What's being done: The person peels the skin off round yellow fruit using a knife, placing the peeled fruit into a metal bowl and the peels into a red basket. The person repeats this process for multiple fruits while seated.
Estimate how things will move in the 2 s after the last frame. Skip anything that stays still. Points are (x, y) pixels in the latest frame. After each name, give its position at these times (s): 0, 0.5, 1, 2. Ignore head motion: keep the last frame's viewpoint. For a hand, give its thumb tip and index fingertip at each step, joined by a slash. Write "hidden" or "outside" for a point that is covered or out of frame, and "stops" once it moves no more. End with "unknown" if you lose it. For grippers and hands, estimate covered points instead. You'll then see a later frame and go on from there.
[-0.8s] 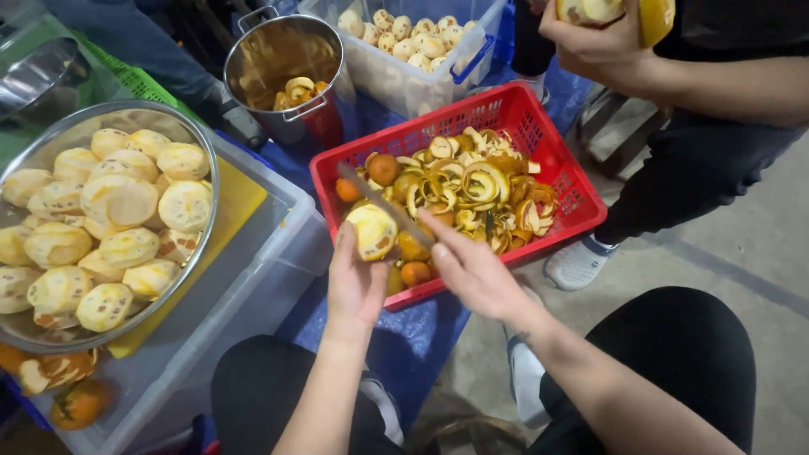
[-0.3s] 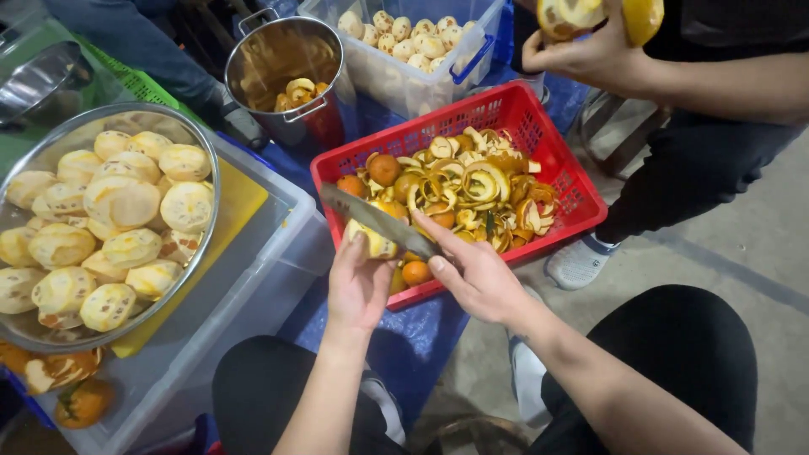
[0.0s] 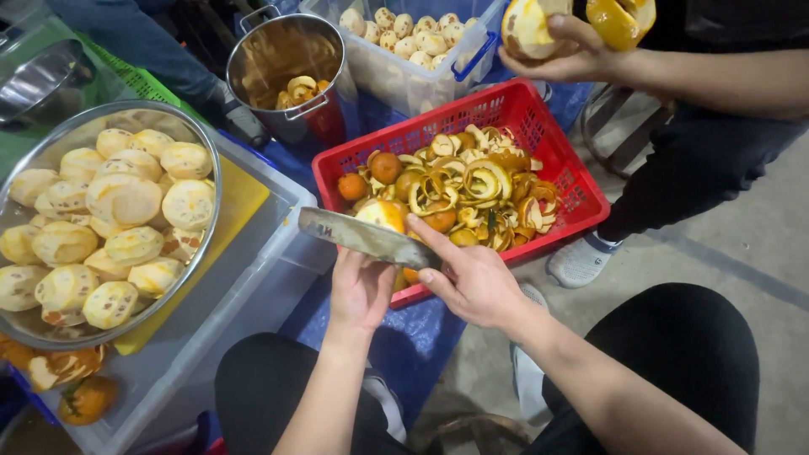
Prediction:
partly peeled yellow fruit: (379, 221) (372, 221) (385, 224) (385, 257)
left hand: (369, 224)/(369, 206) (361, 221)/(364, 204) (376, 230)/(372, 207) (379, 272)/(387, 206)

